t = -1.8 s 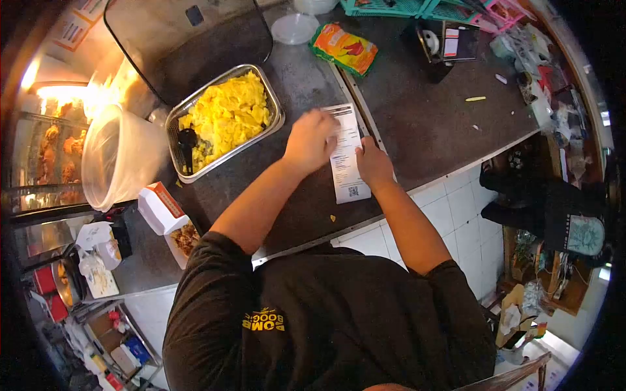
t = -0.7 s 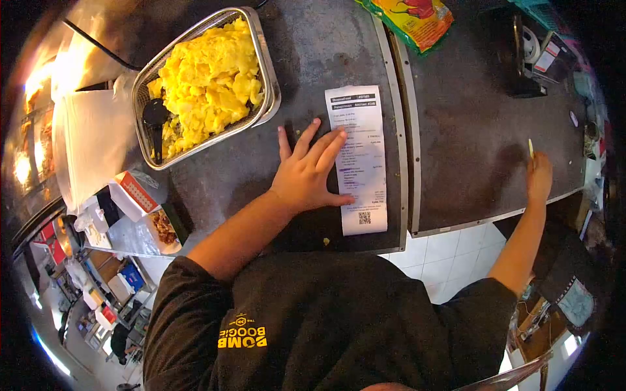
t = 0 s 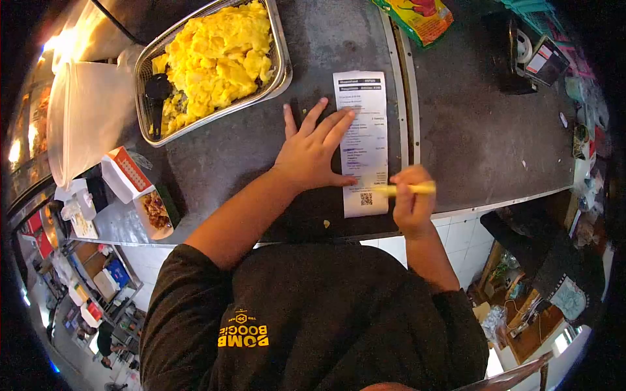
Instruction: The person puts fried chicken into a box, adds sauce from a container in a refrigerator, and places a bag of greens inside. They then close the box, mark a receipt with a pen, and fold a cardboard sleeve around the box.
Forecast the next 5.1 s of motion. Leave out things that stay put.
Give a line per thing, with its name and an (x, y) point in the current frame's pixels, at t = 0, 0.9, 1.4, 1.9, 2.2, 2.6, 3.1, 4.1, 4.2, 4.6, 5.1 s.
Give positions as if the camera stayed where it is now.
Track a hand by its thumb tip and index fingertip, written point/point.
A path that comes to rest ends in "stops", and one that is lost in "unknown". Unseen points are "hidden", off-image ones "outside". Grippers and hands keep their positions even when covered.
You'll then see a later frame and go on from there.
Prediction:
yellow pen: (405, 189) (393, 186) (414, 168) (460, 107) (467, 117) stops
small bag of greens: hidden hidden hidden hidden hidden hidden hidden (63, 233) (77, 213) (273, 139) (273, 139)
orange Mang Katsu box: (80, 198) (80, 198) (80, 198) (80, 198) (80, 198) (80, 198) (80, 198) (80, 198) (80, 198) (96, 180) (106, 203)
small clamshell box of fried chicken: (141, 194) (141, 194) (141, 194) (141, 194) (141, 194) (141, 194) (141, 194) (141, 194) (141, 194) (153, 188) (231, 197)
left hand: (347, 179)/(351, 113) (346, 178)/(351, 112) (347, 182)/(352, 112) (324, 212)/(326, 142) unknown
right hand: (404, 179)/(403, 174) (368, 170)/(371, 169) (394, 145)/(398, 143) (441, 144)/(452, 120) (381, 205)/(396, 183) (251, 294)/(254, 288) (250, 307)/(259, 304) (148, 255)/(151, 245) (151, 236)/(157, 225) (169, 216)/(176, 204) (262, 247)/(266, 233)

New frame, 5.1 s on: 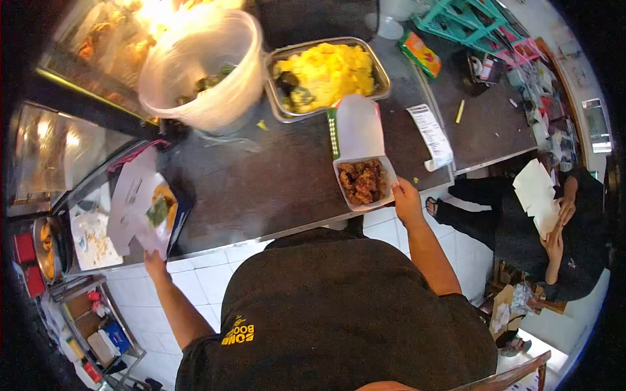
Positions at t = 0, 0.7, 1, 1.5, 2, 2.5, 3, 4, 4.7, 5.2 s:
yellow pen: (460, 111) (460, 111) (460, 111) (460, 111) (460, 111) (460, 111) (460, 111) (460, 111) (458, 120) (456, 142)
orange Mang Katsu box: (152, 210) (273, 180) (344, 146) (384, 116) (384, 116) (384, 116) (384, 116) (371, 152) (375, 147) (375, 147)
small clamshell box of fried chicken: (361, 158) (481, 128) (480, 121) stops
clear bag of dark sauce: hidden hidden hidden hidden hidden (501, 33) (472, 95) hidden (389, 142) (389, 142)
left hand: (157, 250)/(150, 243) (251, 218)/(235, 213) (316, 179)/(307, 178) (342, 161)/(331, 158) (381, 265)/(374, 268) (396, 253)/(387, 262) (360, 205)/(351, 204) (366, 153)/(339, 127) (432, 189)/(433, 166) (429, 188)/(433, 166)
right hand: (396, 184)/(393, 178) (490, 151)/(486, 150) (493, 143)/(490, 144) (526, 74)/(524, 73) (493, 27)/(492, 26) (508, 31)/(501, 27) (487, 85)/(473, 92) (400, 169)/(406, 145) (462, 112)/(462, 111) (450, 143)/(451, 142)

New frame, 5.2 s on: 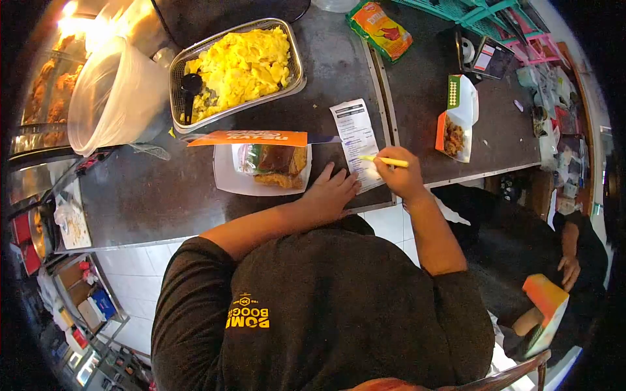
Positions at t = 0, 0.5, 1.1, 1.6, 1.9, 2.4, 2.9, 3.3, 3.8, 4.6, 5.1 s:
yellow pen: (384, 160) (380, 148) (378, 54) stops
orange Mang Katsu box: (262, 161) (262, 161) (262, 161) (264, 165) (266, 163) (262, 172) (263, 165) (263, 169) (265, 162) (267, 140) (267, 140)
left hand: (348, 211)/(359, 183) (347, 211)/(358, 184) (253, 134)/(237, 118) (243, 174)/(228, 157) (211, 169)/(209, 161) (236, 193)/(223, 167) (258, 199)/(260, 169) (231, 194)/(226, 182) (262, 195)/(265, 171) (279, 172)/(275, 150) (281, 171)/(277, 149)
right hand: (379, 160)/(382, 156) (373, 149)/(375, 146) (312, 163)/(311, 127) (291, 169)/(304, 153) (312, 140)/(313, 150) (299, 175)/(313, 144) (285, 190)/(276, 167) (280, 207)/(269, 180) (322, 169)/(318, 138) (469, 74)/(477, 73) (484, 65)/(479, 69)

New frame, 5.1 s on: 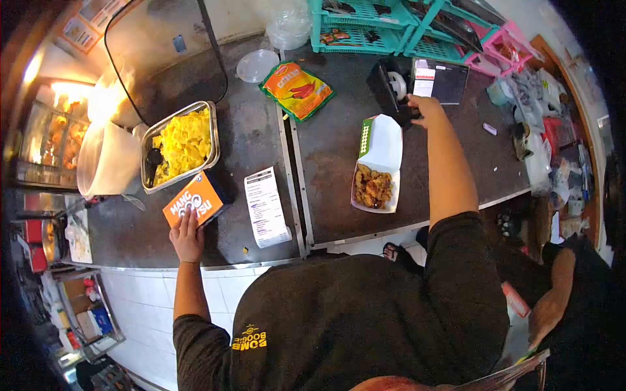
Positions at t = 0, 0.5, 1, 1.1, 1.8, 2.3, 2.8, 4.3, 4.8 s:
small clamshell box of fried chicken: (378, 165) (378, 165) (378, 165) (378, 165) (378, 165) (378, 165) (383, 172) (345, 198) (353, 198)
left hand: (199, 227)/(193, 211) (200, 227)/(193, 211) (193, 231)/(189, 218) (193, 231)/(187, 219) (191, 236)/(190, 222) (302, 153)/(283, 122) (367, 161)/(375, 144) (360, 229)/(358, 192) (355, 228)/(353, 192)
right hand: (410, 94)/(409, 99) (420, 123)/(425, 125) (266, 206)/(263, 199) (217, 231)/(214, 219) (206, 226)/(205, 201) (400, 142)/(414, 139) (416, 168)/(415, 153) (363, 235)/(361, 214) (361, 219)/(370, 196)

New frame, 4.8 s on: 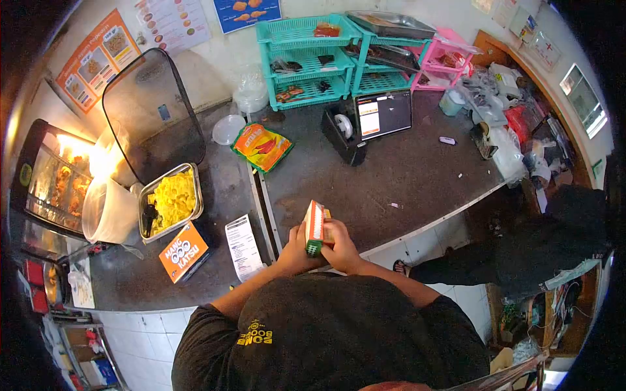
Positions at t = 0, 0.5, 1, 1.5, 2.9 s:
small clamshell box of fried chicken: (315, 229) (317, 220) (274, 225) (283, 214) (309, 231)
left hand: (320, 254)/(312, 223) (314, 226)/(309, 217) (273, 225)/(272, 217) (283, 212)/(281, 208) (297, 233)/(307, 231)
right hand: (321, 244)/(325, 223) (329, 230)/(344, 206) (352, 136)/(359, 141) (364, 134)/(362, 139) (321, 229)/(312, 231)

